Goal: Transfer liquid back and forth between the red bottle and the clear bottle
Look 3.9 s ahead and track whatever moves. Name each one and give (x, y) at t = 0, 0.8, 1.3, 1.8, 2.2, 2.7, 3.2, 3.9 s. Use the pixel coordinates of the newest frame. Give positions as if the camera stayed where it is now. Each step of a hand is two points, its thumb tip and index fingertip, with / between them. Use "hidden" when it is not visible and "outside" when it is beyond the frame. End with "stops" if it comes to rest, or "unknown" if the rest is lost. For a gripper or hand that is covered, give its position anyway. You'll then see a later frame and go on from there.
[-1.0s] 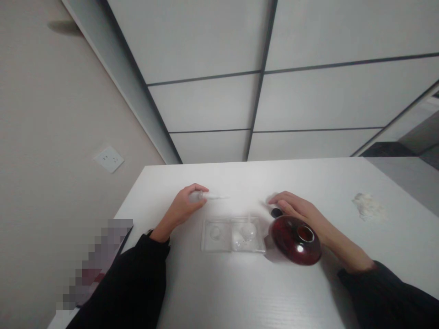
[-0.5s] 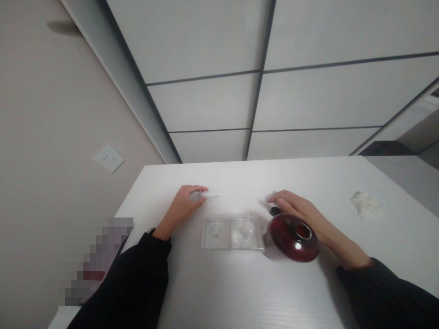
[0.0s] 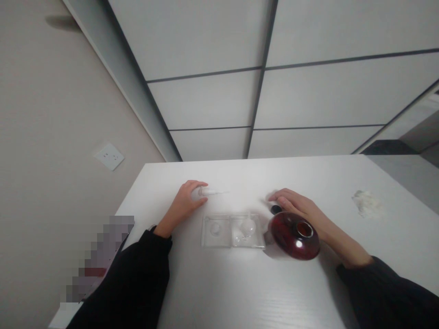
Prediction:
small translucent plastic funnel: (245, 228) (245, 228) (245, 228) (252, 225) (266, 218) (269, 219) stops
left hand: (204, 198)/(206, 187) (220, 203)/(221, 190) (240, 252)/(242, 214) (240, 249)/(239, 219) (240, 248)/(240, 217) stops
right hand: (276, 198)/(270, 204) (282, 193)/(276, 196) (247, 217)/(254, 202) (255, 228)/(241, 223) (268, 227)/(258, 226) (269, 227)/(260, 229) (270, 229)/(262, 231) (273, 231)/(264, 232)

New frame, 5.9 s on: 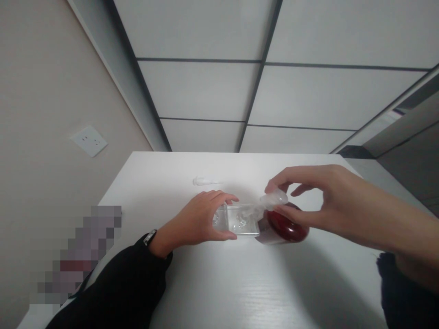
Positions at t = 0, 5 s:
left hand: (234, 238)/(236, 206) (208, 238)/(201, 196)

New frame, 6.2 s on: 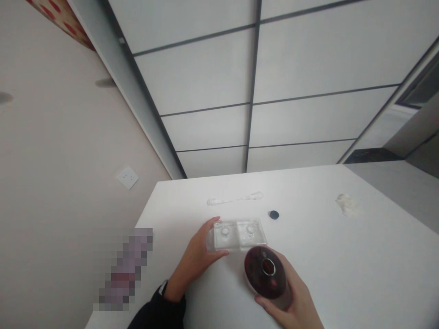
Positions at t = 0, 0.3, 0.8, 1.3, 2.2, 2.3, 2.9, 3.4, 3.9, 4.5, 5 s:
clear square glass bottle: (224, 236) (224, 236) (223, 238) (214, 240) (230, 259) (230, 259) (232, 263) stops
left hand: (224, 251)/(219, 220) (224, 251)/(219, 219) (223, 251)/(218, 221) (212, 256)/(201, 220) (227, 282)/(240, 228) (227, 281)/(242, 229) (227, 284)/(244, 228) (228, 285)/(246, 228) (232, 287)/(246, 228) stops
right hand: (257, 290)/(264, 253) (256, 294)/(263, 252) (299, 269)/(308, 299) (304, 264)/(316, 299) (287, 300)/(272, 251) (279, 304)/(269, 250) (268, 297)/(263, 249) stops

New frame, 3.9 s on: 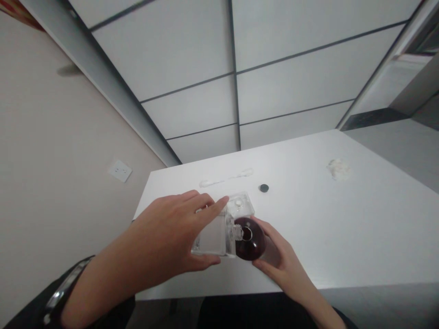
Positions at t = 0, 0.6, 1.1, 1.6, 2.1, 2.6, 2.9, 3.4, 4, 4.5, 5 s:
left hand: (214, 255)/(225, 202) (212, 255)/(225, 202) (212, 256)/(226, 202) (215, 255)/(227, 203) (213, 253)/(227, 206) (215, 255)/(228, 209) (214, 256)/(227, 211) stops

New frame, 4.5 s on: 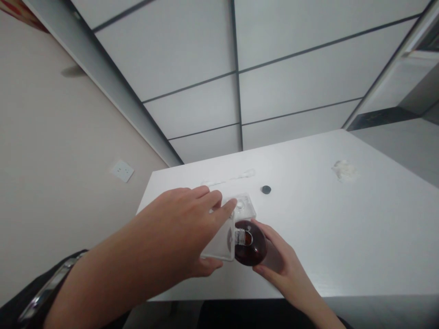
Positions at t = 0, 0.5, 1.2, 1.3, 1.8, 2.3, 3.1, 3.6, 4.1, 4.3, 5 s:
clear square glass bottle: (218, 239) (220, 239) (224, 241) (224, 240) (226, 241) (229, 241) (234, 242) (239, 247) (241, 247) (244, 249) (244, 251)
left hand: (212, 257)/(230, 214) (212, 258)/(229, 217) (213, 256)/(231, 217) (214, 251)/(232, 218) (215, 248)/(233, 219) (217, 246)/(233, 218) (212, 247)/(230, 221) (221, 250)/(229, 222) (226, 246)/(233, 219) (227, 247)/(233, 222) (229, 241)/(238, 221)

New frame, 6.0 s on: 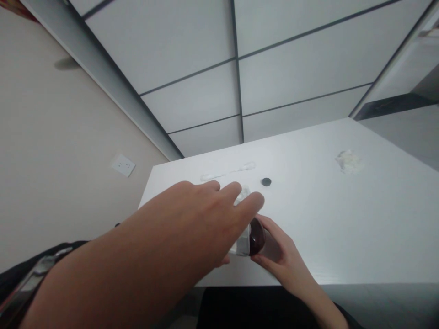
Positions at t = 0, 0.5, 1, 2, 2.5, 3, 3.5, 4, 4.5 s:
dark red bottle: (257, 238) (257, 238) (260, 240) (261, 246) (260, 242) (259, 239) (253, 235) (258, 236) (262, 240)
clear square glass bottle: (241, 240) (241, 237) (244, 236) (249, 240) (255, 249) (239, 236) (223, 230) (235, 233) (246, 235)
left hand: (216, 230)/(239, 213) (214, 226)/(248, 222) (215, 233)/(249, 229) (222, 238)/(251, 229) (226, 235)/(250, 234) (222, 240)/(249, 223) (212, 243)/(238, 216) (219, 251)/(249, 221) (236, 252)/(257, 227)

